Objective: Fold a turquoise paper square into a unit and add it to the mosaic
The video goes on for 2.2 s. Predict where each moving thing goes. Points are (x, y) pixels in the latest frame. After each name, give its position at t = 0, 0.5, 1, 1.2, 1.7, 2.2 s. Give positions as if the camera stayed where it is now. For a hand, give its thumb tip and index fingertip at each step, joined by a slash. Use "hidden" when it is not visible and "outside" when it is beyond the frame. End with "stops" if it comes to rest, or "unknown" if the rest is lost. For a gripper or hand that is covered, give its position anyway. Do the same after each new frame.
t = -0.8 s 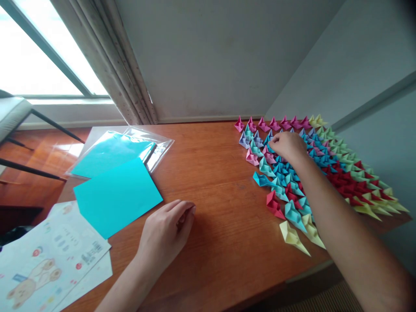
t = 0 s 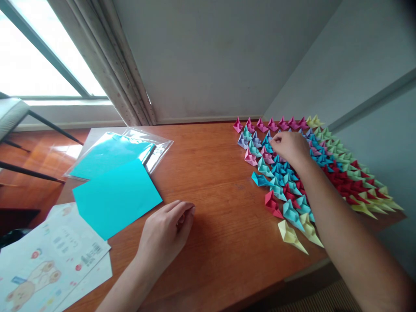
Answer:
right hand: (274, 141)/(273, 143) (256, 178)/(253, 183) (259, 172)/(256, 178) (260, 169)/(257, 175) (269, 167)/(264, 170) (229, 222)/(221, 227)

